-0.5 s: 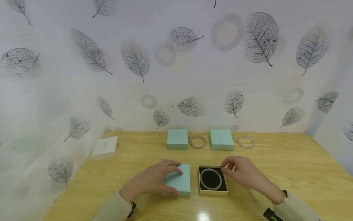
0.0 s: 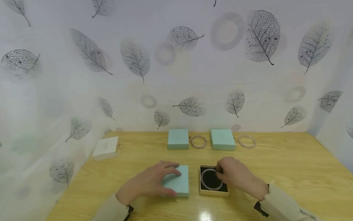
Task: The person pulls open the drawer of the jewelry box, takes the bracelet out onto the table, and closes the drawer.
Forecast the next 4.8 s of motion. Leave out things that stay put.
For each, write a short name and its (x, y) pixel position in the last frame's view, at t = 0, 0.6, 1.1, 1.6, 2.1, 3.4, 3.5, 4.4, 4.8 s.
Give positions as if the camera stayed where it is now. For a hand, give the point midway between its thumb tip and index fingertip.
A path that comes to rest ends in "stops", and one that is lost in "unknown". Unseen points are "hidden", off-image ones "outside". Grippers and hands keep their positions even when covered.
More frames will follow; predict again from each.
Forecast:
grayish bangle bracelet: (212, 179) (210, 175) (208, 171) (199, 160) (188, 156) (155, 150) (155, 147) (158, 142) (157, 140)
left hand: (179, 186) (172, 191) stops
right hand: (218, 176) (215, 169) (214, 166) (205, 154) (193, 147) (162, 155) (162, 154) (164, 152) (164, 152)

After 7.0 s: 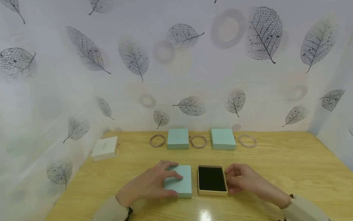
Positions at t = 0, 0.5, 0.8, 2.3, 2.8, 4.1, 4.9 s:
tan box drawer with black lining: (212, 180) (206, 179) (206, 179) (203, 179) stops
right hand: (226, 178) (219, 177) (219, 178) (217, 175) (215, 174) stops

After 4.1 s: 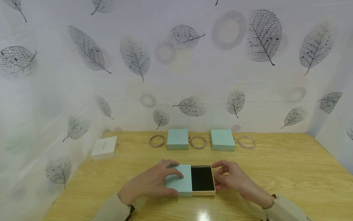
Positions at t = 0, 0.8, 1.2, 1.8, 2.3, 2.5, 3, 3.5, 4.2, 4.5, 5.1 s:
tan box drawer with black lining: (201, 180) (201, 180) (200, 180) (199, 180) (198, 180) (198, 180) (196, 181) (196, 180) stops
right hand: (213, 174) (213, 173) (210, 174) (208, 174) (205, 175) (205, 175) (202, 175) (201, 175) (201, 174) (199, 174) (197, 174)

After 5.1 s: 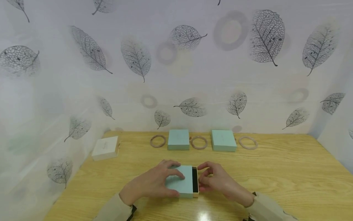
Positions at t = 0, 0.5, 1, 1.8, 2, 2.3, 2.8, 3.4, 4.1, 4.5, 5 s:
mint green jewelry box: (180, 181) (180, 181) (180, 181) (179, 181) (179, 181) (179, 181) (165, 176) (143, 159) (137, 151) (137, 147) (138, 142)
left hand: (182, 188) (182, 188) (182, 188) (182, 188) (182, 188) (181, 188) (166, 182) (144, 164) (141, 155) (141, 150) (143, 145)
right hand: (198, 175) (196, 175) (194, 175) (193, 174) (193, 173) (193, 174) (208, 171) (218, 170) stops

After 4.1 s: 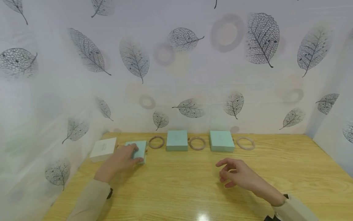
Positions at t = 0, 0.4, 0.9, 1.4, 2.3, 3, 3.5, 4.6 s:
mint green jewelry box: (135, 152) (135, 148) (137, 143) (138, 141) stops
white jewelry box: (103, 149) (103, 149) (103, 149) (103, 149) (105, 149) (108, 160) (119, 169) (154, 181)
left hand: (140, 156) (140, 151) (142, 146) (143, 143) (112, 155) (117, 170) (127, 179) (155, 185)
right hand: (217, 170) (218, 171) (218, 171) (219, 171) (222, 170) (222, 171) (221, 172) (204, 180)

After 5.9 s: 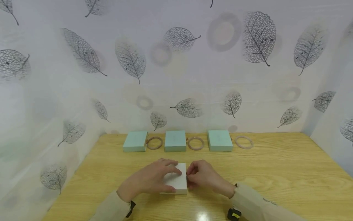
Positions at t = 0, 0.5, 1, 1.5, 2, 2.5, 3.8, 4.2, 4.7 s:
right hand: (187, 177) (187, 174) (188, 172) (188, 172) (189, 173) (189, 173) (191, 173) stops

